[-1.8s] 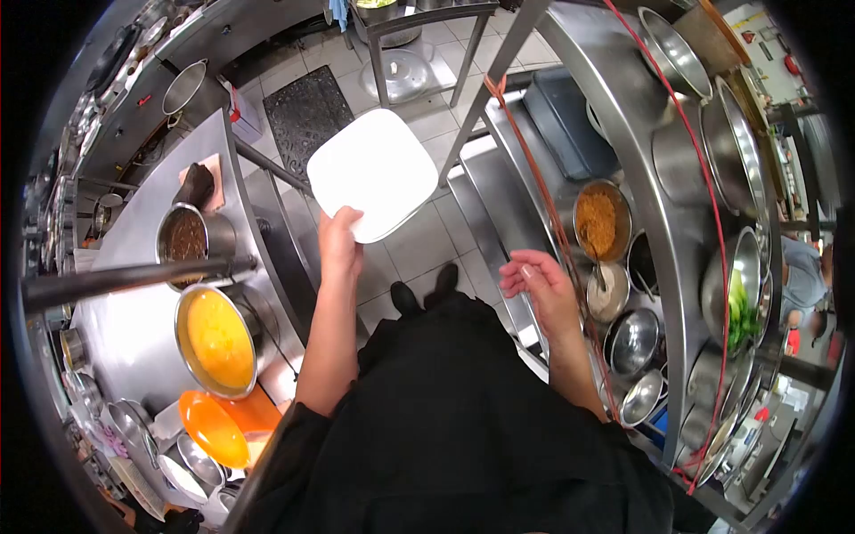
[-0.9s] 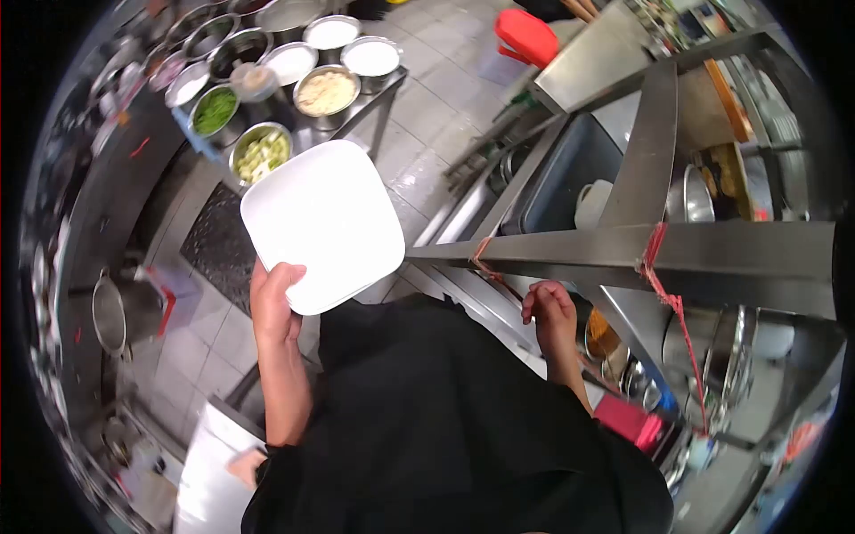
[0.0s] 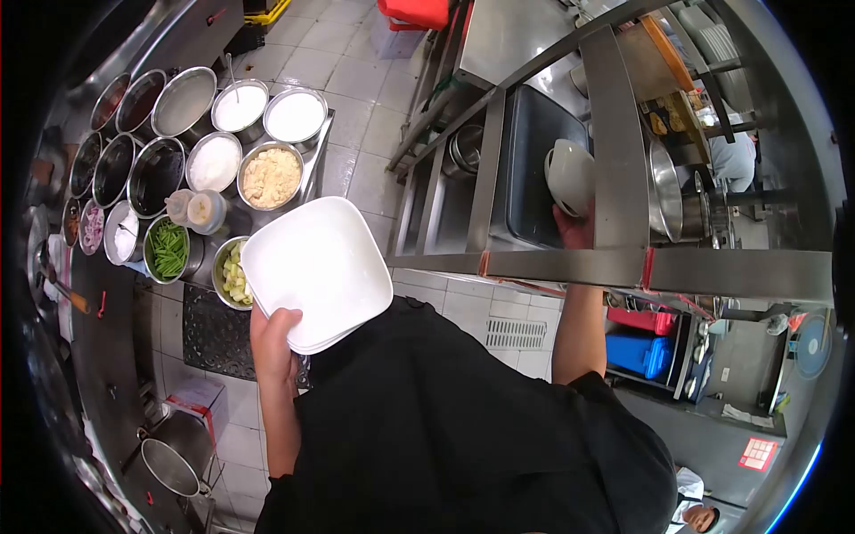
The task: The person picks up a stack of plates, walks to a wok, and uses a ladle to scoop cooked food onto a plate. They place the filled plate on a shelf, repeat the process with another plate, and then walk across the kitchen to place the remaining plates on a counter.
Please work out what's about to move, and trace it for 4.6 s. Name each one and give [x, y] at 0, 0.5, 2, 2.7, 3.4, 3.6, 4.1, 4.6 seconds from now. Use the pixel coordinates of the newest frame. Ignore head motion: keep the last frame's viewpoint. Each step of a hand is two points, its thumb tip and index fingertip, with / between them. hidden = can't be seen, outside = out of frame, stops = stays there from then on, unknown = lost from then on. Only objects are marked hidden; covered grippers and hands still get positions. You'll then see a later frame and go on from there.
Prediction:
white square plate: [317, 272] [324, 274] [316, 271] [217, 297] [280, 253] [300, 261] [341, 251] [413, 54]
stack of white square plates: [318, 278] [326, 280] [318, 278] [219, 301] [280, 260] [300, 269] [332, 258] [405, 58]
white oval dish with handles: [572, 178] [570, 160] [562, 208] stops
left hand: [292, 310]/[283, 274] [304, 314]/[289, 277] [291, 309]/[282, 267] [209, 340]/[198, 302] [260, 294]/[250, 253] [276, 302]/[265, 259] [294, 271]/[288, 242] [225, 323]/[241, 295]
right hand: [598, 194]/[589, 185] [570, 191]/[564, 186] [569, 276]/[560, 276] [374, 268]/[373, 257] [417, 297]/[411, 285] [406, 275]/[392, 265] [373, 266]/[359, 250] [412, 95]/[400, 88]

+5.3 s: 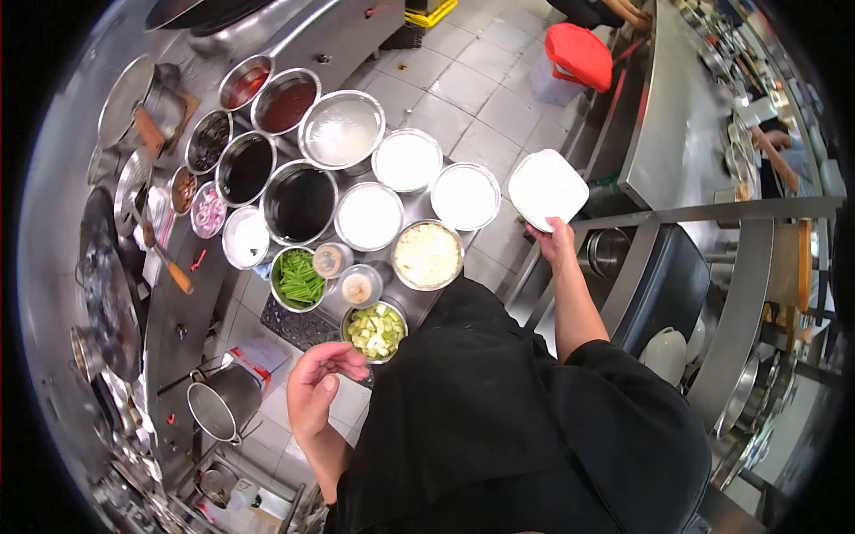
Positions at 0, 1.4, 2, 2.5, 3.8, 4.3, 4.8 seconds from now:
white square plate: [549, 190] [511, 124] [492, 91] [472, 98] [459, 13] outside outside
stack of white square plates: [546, 192] [509, 128] [492, 94] [472, 101] [459, 16] outside outside
left hand: [331, 378]/[344, 342] [407, 315]/[411, 296] [440, 234]/[439, 225] [479, 228]/[468, 219] outside outside outside
right hand: [547, 217]/[545, 204] [522, 141]/[514, 139] [508, 102]/[500, 105] [493, 102]/[484, 105] [477, 18]/[468, 23] outside outside

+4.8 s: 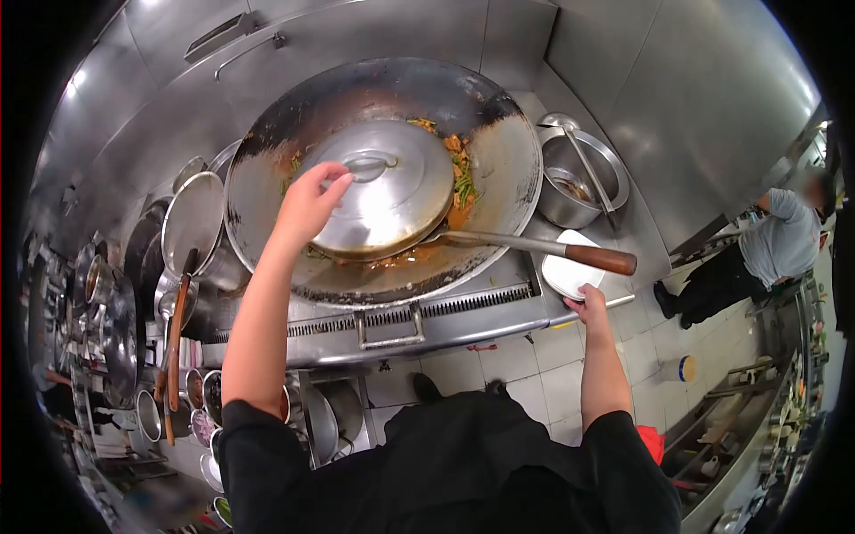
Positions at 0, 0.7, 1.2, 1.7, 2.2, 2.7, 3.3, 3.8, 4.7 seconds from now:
white square plate: [573, 267] [580, 258] [580, 258] [580, 258] [580, 258] [580, 258] [580, 258] [578, 258] [513, 366]
domed metal wok lid: [373, 186] [342, 107] [359, 93] [537, 133] [550, 139] [564, 141] stops
left hand: [350, 177]/[346, 173] [309, 82]/[304, 79] [340, 49]/[329, 43] [562, 97]/[559, 87] [580, 115]/[578, 106] [588, 121]/[594, 107] [610, 116]/[617, 91] [560, 345]/[543, 306] [482, 388]/[484, 352]
right hand: [579, 284]/[578, 278] [624, 367]/[620, 369] [574, 383]/[571, 384] [577, 393]/[573, 394] [572, 413]/[569, 414] [586, 376]/[582, 377] [615, 319]/[609, 321] [601, 236]/[606, 228] [551, 330]/[553, 332]

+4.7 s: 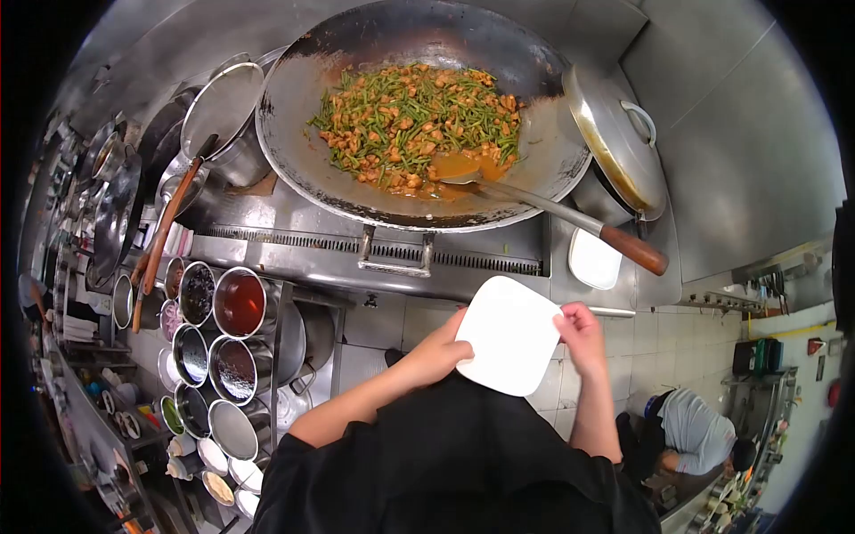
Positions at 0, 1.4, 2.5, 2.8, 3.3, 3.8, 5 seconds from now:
white square plate: [509, 335] [308, 313] [304, 303] [314, 305] [311, 306] [303, 280] [407, 131]
long metal wok spatula with wooden handle: [549, 207] [515, 180] [561, 196] [596, 187] [529, 189] [533, 191] [567, 174]
left hand: [473, 347]/[485, 311] [275, 353]/[274, 316] [275, 346]/[268, 307] [283, 346]/[277, 306] [280, 347]/[274, 308] [263, 316]/[264, 283] [364, 111]/[387, 125]
right hand: [557, 312]/[558, 314] [559, 210]/[552, 184] [634, 226]/[618, 201] [676, 202]/[652, 186] [588, 211]/[575, 191] [600, 238]/[590, 206] [657, 256]/[650, 215]

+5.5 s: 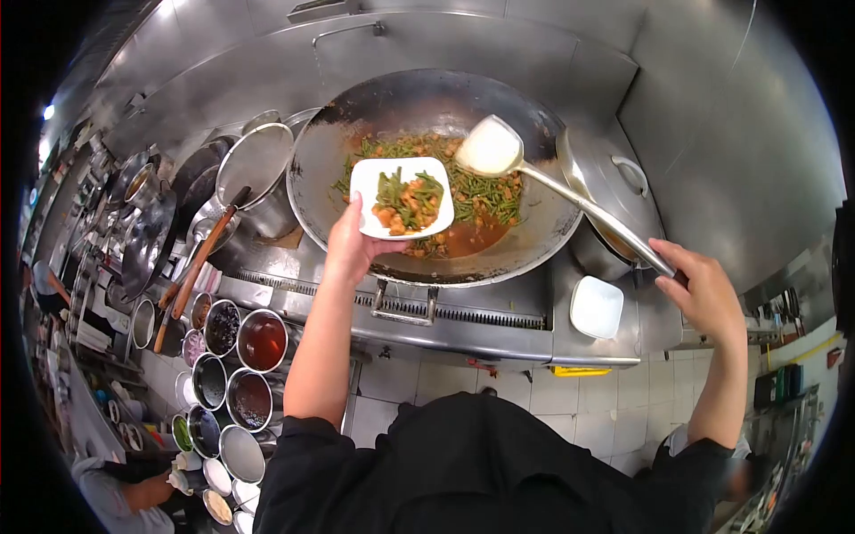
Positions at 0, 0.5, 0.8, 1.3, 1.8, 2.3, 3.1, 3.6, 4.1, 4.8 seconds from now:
white square plate: [402, 198] [342, 223] [331, 231] [341, 228] [348, 227] [347, 228] [409, 208] [433, 205] [415, 202] [322, 217]
long metal wok spatula with wooden handle: [585, 204] [558, 241] [533, 240] [562, 233] [531, 238] [538, 238] [576, 217] [567, 226] [570, 217] [549, 224]
left hand: [357, 190]/[384, 194] [292, 228]/[321, 221] [278, 237]/[309, 229] [287, 235]/[315, 226] [296, 233]/[325, 225] [292, 234]/[320, 225] [365, 196]/[387, 199] [390, 191]/[415, 196] [365, 195]/[394, 194] [269, 230]/[300, 216]
right hand: [666, 282]/[657, 244] [617, 258]/[604, 240] [585, 263]/[574, 241] [624, 249]/[608, 230] [571, 258]/[564, 237] [588, 268]/[582, 245] [663, 292]/[656, 254] [676, 294]/[662, 256] [668, 299]/[660, 260] [615, 255]/[603, 233]

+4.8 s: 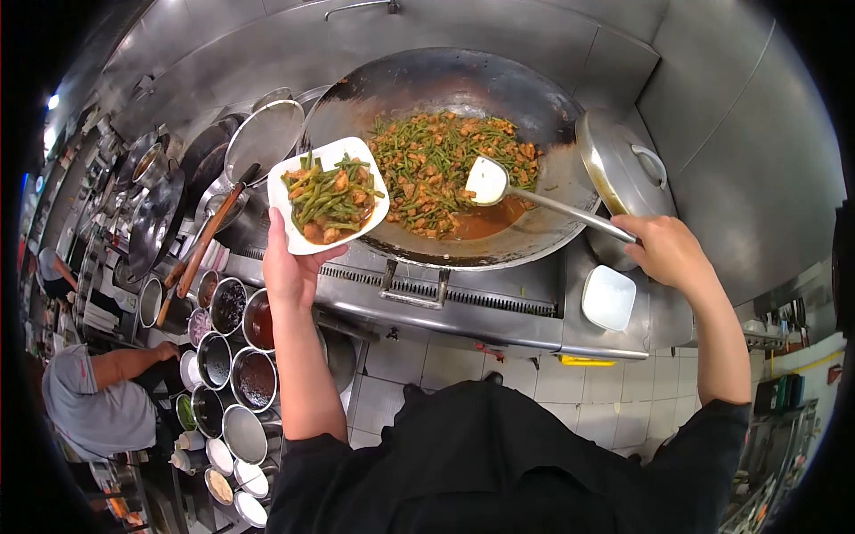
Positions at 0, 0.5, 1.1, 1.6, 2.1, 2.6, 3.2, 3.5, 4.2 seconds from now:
white square plate: [329, 195] [315, 217] [349, 211] [385, 210] [380, 207] [362, 201] [326, 212] [323, 218] [334, 213]
long metal wok spatula with wooden handle: [568, 211] [535, 219] [560, 194] [529, 189] [563, 201] [586, 188] [564, 239] [535, 239] [535, 245]
left hand: [273, 208]/[306, 194] [260, 231]/[293, 217] [295, 216]/[325, 204] [332, 211]/[362, 202] [328, 209]/[356, 200] [312, 210]/[340, 200] [274, 228]/[305, 211] [272, 235]/[303, 218] [283, 228]/[314, 213]
right hand: [635, 247]/[623, 223] [594, 246]/[579, 221] [645, 266]/[634, 230] [661, 273]/[645, 236] [686, 297]/[678, 251] [693, 283]/[687, 238] [654, 253]/[636, 238] [602, 253]/[587, 237] [610, 277]/[596, 251]

